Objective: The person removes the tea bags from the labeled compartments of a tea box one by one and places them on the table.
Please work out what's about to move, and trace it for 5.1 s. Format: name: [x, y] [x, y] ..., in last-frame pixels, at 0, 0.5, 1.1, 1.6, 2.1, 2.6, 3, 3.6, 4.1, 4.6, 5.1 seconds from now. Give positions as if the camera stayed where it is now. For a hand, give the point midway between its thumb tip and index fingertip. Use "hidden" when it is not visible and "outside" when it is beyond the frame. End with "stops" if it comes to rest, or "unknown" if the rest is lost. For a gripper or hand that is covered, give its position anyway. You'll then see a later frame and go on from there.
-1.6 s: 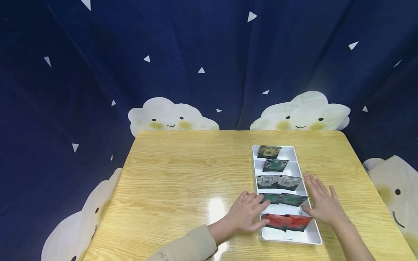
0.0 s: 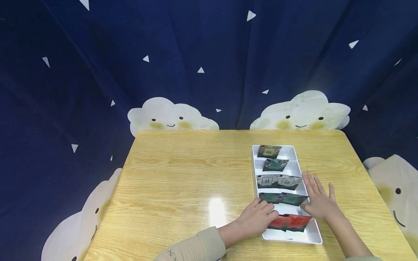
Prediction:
red tea bag: [278, 223] [279, 222] [281, 207] [260, 179] [240, 168] [238, 169] stops
left hand: [275, 217] [275, 218] [274, 201] [254, 176] [237, 164] stops

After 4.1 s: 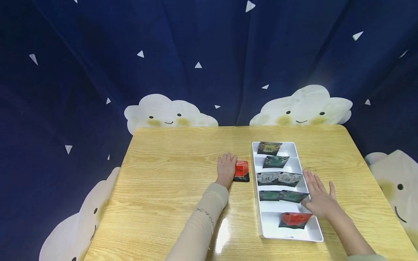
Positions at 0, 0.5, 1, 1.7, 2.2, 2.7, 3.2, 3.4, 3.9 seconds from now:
left hand: [236, 161] [235, 161] [238, 159] [265, 170] [288, 197] [297, 209] [297, 211] stops

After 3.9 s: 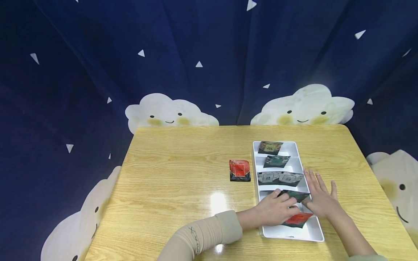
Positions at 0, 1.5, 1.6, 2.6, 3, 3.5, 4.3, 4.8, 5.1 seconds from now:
red tea bag: [297, 220] [268, 181] [261, 176] [217, 170] stops
left hand: [297, 212] [262, 176] [255, 171] [215, 163] [217, 161] [217, 162] [218, 159] [239, 161] [257, 169]

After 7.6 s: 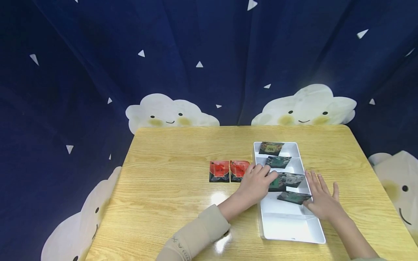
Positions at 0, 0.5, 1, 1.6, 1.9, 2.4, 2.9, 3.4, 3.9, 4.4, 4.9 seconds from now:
green tea bag: [276, 182] [245, 174] [211, 169] [198, 171] stops
left hand: [272, 176] [242, 166] [211, 161] [199, 163] [199, 162] [202, 163] [202, 161] [205, 159] [231, 161] [264, 171] [289, 186]

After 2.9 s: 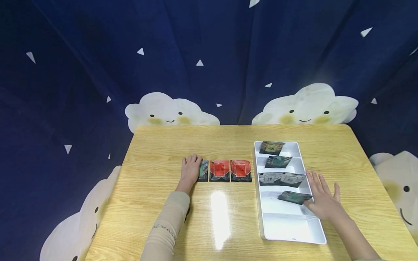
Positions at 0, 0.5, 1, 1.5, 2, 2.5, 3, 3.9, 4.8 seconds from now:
green tea bag: [295, 197] [295, 197] [295, 197] [295, 197] [295, 197] [295, 197] [300, 197] [299, 196] [264, 172]
left hand: [202, 161] [205, 158] [231, 160] [264, 171] [290, 187] [299, 191] [296, 193] [295, 192] [256, 166]

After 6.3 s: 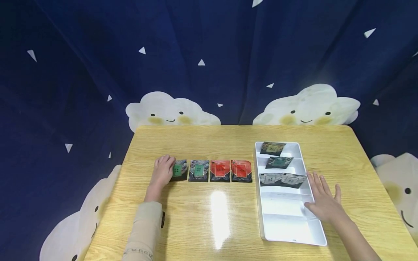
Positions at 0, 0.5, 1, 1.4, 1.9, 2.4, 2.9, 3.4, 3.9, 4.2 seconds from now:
left hand: [176, 164] [177, 161] [180, 162] [180, 161] [181, 158] [207, 154] [243, 161] [270, 171] [278, 175] [276, 176]

